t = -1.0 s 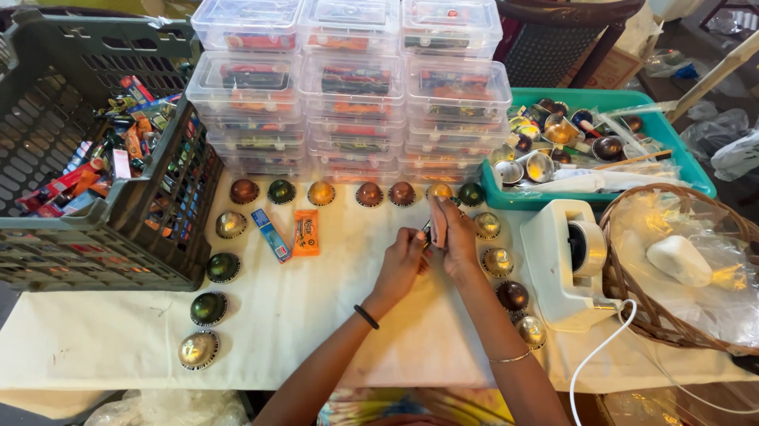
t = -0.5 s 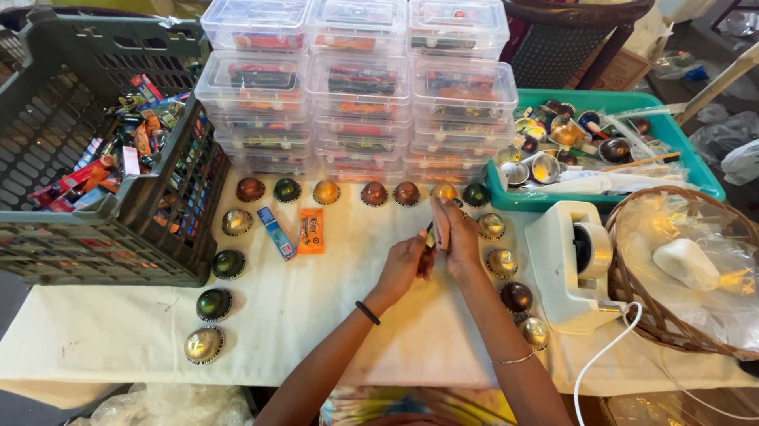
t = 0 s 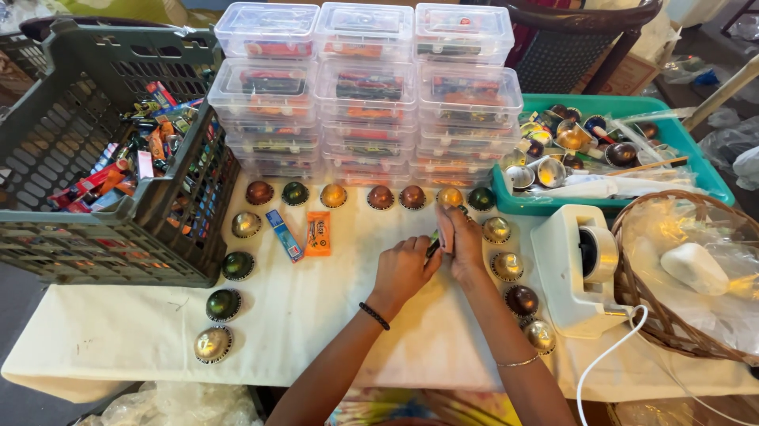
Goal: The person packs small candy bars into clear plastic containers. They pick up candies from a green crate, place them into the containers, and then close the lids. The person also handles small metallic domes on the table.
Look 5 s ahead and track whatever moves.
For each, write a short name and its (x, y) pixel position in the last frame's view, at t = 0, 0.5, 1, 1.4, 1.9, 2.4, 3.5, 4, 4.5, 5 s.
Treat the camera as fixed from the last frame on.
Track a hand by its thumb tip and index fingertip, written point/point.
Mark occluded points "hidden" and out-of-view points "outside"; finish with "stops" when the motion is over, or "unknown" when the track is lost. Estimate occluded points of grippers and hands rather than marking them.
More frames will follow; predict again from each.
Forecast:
left hand: (439, 252)/(425, 248) (438, 244)/(428, 224) (432, 240)/(424, 231) (412, 227)/(420, 249) (429, 244)/(424, 228) (414, 229)/(412, 250) (434, 247)/(424, 234) (419, 232)/(421, 240) (436, 249)/(424, 241) (430, 249)/(429, 229)

